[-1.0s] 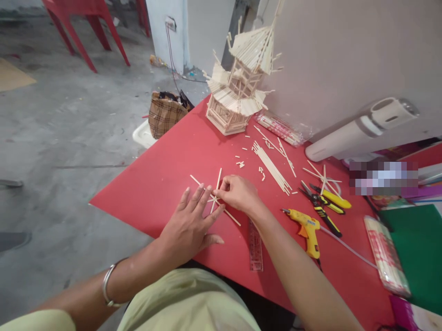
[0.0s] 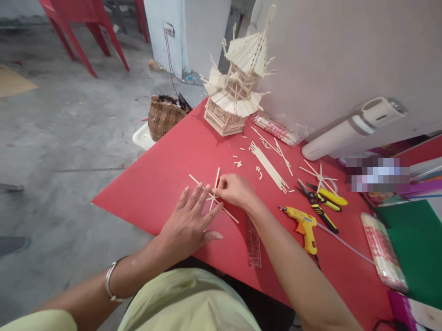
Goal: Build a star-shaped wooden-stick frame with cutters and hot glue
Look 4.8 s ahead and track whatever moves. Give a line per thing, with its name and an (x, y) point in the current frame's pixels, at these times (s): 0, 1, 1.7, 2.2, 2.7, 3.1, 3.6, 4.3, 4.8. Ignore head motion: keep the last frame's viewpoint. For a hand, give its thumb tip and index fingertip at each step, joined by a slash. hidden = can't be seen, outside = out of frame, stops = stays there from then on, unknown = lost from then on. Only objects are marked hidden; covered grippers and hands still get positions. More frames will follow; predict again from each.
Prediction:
six-pointed wooden stick frame: (213, 197) (213, 198) (213, 196) (212, 198) (211, 197) (211, 197) (213, 200) (242, 186) (233, 197)
left hand: (220, 235)/(222, 204) (218, 232)/(220, 203) (220, 233)/(220, 204) (219, 232)/(220, 204) (218, 230)/(216, 205) (218, 228)/(218, 203) (200, 199)/(201, 198) (173, 145)/(171, 143) (224, 200)/(215, 205)
right hand: (212, 191)/(222, 193) (226, 197)/(217, 193) (220, 199)/(215, 202) (221, 199)/(216, 201) (217, 202)/(216, 206) (225, 194)/(210, 191) (222, 207)/(229, 206) (251, 205)/(250, 216) (244, 209)/(243, 218)

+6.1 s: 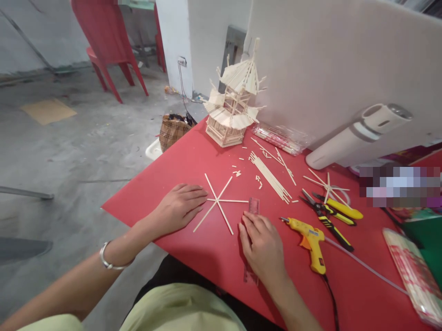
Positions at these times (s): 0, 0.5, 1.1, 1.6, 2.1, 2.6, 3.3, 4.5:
left hand: (202, 207)/(210, 201) (207, 203)/(218, 198) (208, 202)/(221, 199) (212, 213)/(223, 196) (212, 214)/(223, 195) (212, 215)/(223, 196) (212, 214)/(222, 197) (218, 210)/(226, 193)
right hand: (243, 227)/(239, 218) (227, 220)/(222, 208) (222, 214)/(217, 204) (222, 213)/(216, 202) (221, 216)/(215, 202) (220, 216)/(215, 202) (220, 218)/(214, 202) (219, 214)/(216, 203)

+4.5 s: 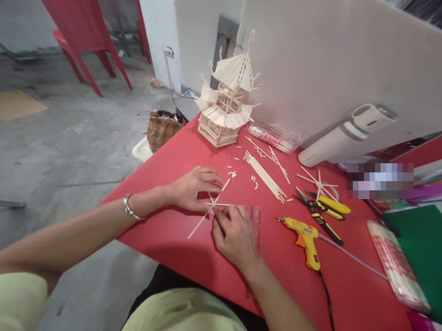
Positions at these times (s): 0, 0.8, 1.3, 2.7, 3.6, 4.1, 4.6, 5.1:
left hand: (215, 216)/(222, 198) (215, 220)/(228, 198) (217, 220)/(231, 190) (218, 218)/(231, 191) (218, 218)/(231, 192) (215, 197)/(226, 194) (211, 198)/(224, 196) (210, 198)/(224, 196)
right hand: (216, 220)/(213, 208) (217, 220)/(212, 208) (217, 221)/(212, 208) (294, 247)/(292, 236) (228, 243)/(221, 231) (228, 244)/(222, 231) stops

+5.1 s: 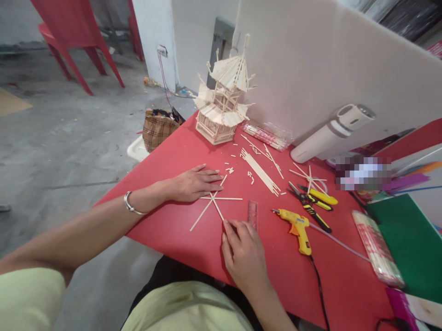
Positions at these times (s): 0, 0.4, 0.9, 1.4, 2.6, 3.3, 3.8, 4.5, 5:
yellow hot glue gun: (298, 223) (298, 223) (296, 221) (255, 201) (235, 191) stops
right hand: (228, 237)/(224, 222) (258, 229)/(256, 216) (291, 225)/(301, 230) (254, 213)/(268, 205) (245, 201)/(248, 192) stops

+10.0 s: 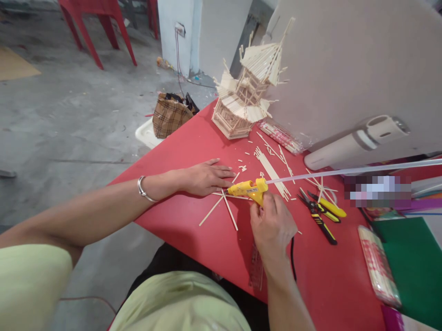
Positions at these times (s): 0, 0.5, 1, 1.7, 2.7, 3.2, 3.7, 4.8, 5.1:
yellow hot glue gun: (253, 189) (253, 191) (253, 194) (252, 194) (256, 193) (259, 193) (268, 194) (305, 224) (311, 230)
left hand: (222, 191)/(233, 190) (221, 192)/(234, 190) (222, 191)/(235, 188) (222, 192)/(234, 188) (222, 191)/(235, 188) (222, 191)/(235, 189) (222, 191)/(236, 187) (233, 193)/(229, 197) (230, 196)/(228, 198)
right hand: (263, 201)/(263, 192) (262, 203)/(264, 193) (262, 207)/(263, 197) (262, 206)/(263, 197) (260, 206)/(266, 196) (263, 206)/(267, 198) (260, 203)/(270, 205) (293, 238)/(294, 237) (304, 248)/(295, 239)

